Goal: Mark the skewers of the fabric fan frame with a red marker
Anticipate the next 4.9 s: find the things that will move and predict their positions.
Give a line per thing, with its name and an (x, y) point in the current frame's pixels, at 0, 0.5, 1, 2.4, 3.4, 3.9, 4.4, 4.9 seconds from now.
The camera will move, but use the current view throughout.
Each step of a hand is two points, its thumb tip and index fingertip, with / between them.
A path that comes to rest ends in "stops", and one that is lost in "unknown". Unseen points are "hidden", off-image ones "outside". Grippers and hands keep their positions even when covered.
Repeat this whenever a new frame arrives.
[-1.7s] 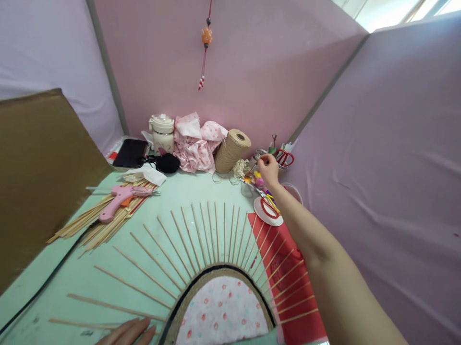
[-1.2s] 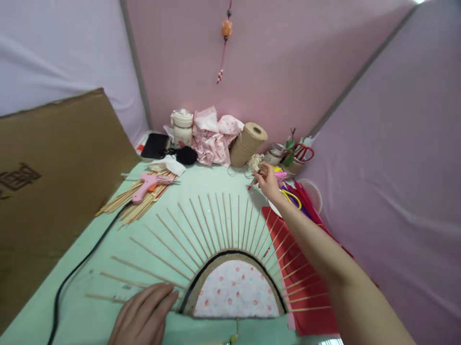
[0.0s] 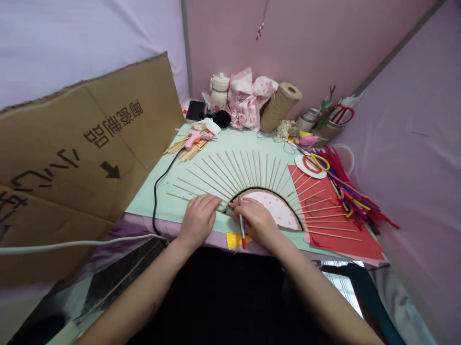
red and silver marker pen: (242, 225) (242, 224) (241, 225) (214, 239) (214, 240) (211, 236) (210, 236) (215, 231)
left hand: (214, 207)/(222, 201) (191, 198)/(197, 196) (198, 201)/(204, 198) stops
right hand: (237, 213)/(232, 216) (238, 214)/(232, 217) (237, 214)/(232, 219) (205, 229)/(195, 223) (208, 227)/(203, 222) (206, 223)/(204, 224) (205, 222)/(203, 222) (206, 222)/(203, 209)

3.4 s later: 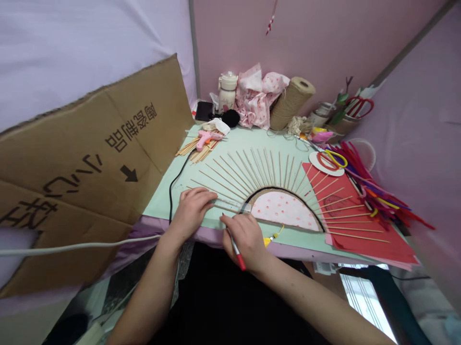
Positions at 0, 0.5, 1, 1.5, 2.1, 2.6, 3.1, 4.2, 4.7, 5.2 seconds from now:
red and silver marker pen: (233, 242) (230, 238) (228, 238) (233, 232) (233, 234) (232, 235) (233, 234) (232, 234) (247, 249) (235, 239)
left hand: (213, 203)/(218, 198) (212, 203)/(218, 197) (213, 203)/(218, 198) (213, 203)/(218, 198) (214, 220)/(221, 213) (214, 220)/(221, 211) (214, 220)/(221, 209) (212, 209)/(220, 201) (215, 205)/(222, 202) (214, 205)/(222, 202)
right hand: (226, 228)/(221, 224) (224, 225)/(221, 225) (222, 224)/(220, 224) (223, 224)/(220, 210) (223, 225)/(220, 212) (223, 224)/(219, 213) (224, 224)/(219, 213) (224, 223)/(219, 213) (233, 230)/(227, 224) (227, 226)/(220, 220)

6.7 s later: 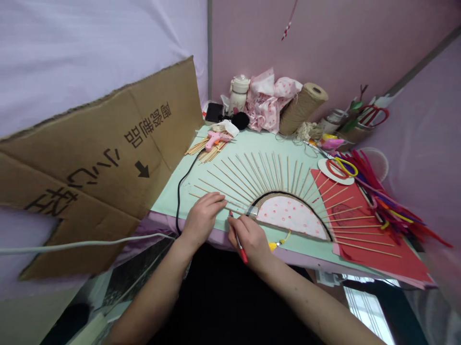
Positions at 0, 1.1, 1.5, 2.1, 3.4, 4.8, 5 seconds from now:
red and silver marker pen: (238, 239) (239, 239) (239, 239) (239, 239) (287, 210) (273, 223) (270, 225)
clear plastic ruler: (232, 206) (232, 206) (232, 206) (231, 205) (239, 197) (236, 199) (236, 199)
left hand: (221, 205)/(230, 204) (221, 205)/(228, 204) (222, 205)/(229, 204) (222, 204)/(229, 201) (225, 189)/(233, 190) (226, 192)/(232, 191) (226, 193)/(232, 192)
right hand: (232, 224)/(227, 222) (232, 224)/(227, 220) (233, 224)/(227, 221) (233, 225)/(227, 222) (275, 204)/(271, 193) (262, 212)/(260, 205) (258, 214)/(257, 210)

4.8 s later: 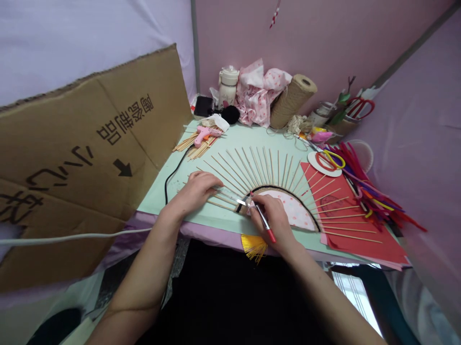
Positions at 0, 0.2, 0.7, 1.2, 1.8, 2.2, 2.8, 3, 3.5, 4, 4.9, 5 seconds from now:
red and silver marker pen: (262, 218) (259, 220) (243, 227) (238, 223) (235, 239) (237, 233) (234, 223) (234, 224) (239, 228) (234, 223) stops
left hand: (216, 189)/(222, 188) (216, 190)/(221, 188) (216, 193)/(220, 189) (218, 194)/(221, 194) stops
right hand: (251, 208)/(249, 200) (248, 210)/(246, 206) (234, 220)/(230, 215) (230, 217)/(225, 211) (229, 231)/(221, 226) (231, 225)/(225, 218) (227, 217)/(223, 210) (227, 216)/(223, 210) (231, 219)/(226, 215) (228, 215)/(223, 210) stops

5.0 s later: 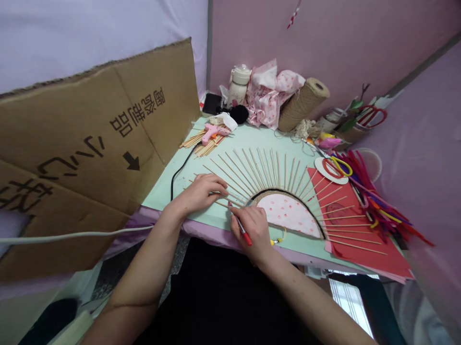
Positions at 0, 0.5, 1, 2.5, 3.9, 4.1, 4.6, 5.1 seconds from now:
red and silver marker pen: (241, 224) (245, 233) (249, 235) (249, 232) (249, 231) (247, 223) (242, 218) (242, 218)
clear plastic ruler: (231, 196) (233, 193) (235, 187) (234, 193) stops
left hand: (224, 194)/(228, 197) (222, 187)/(228, 188) (228, 180)/(231, 181) (226, 186)/(231, 187) stops
right hand: (233, 215)/(230, 211) (237, 223)/(233, 218) (242, 226)/(237, 221) (241, 222)/(237, 217) (242, 222)/(238, 214) (241, 216)/(236, 208) (236, 210)/(232, 203) (235, 210)/(231, 203)

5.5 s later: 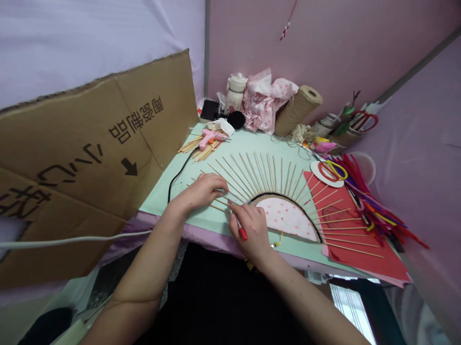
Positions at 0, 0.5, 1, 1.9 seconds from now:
red and silver marker pen: (238, 221) (238, 222) (239, 223) (246, 234)
clear plastic ruler: (230, 196) (231, 197) (230, 197) (243, 182)
left hand: (224, 192)/(228, 194) (224, 192)/(228, 194) (224, 192)/(228, 194) (233, 175)/(237, 174)
right hand: (232, 213)/(228, 207) (233, 213)/(228, 207) (233, 215)/(228, 209) (240, 227)/(234, 218)

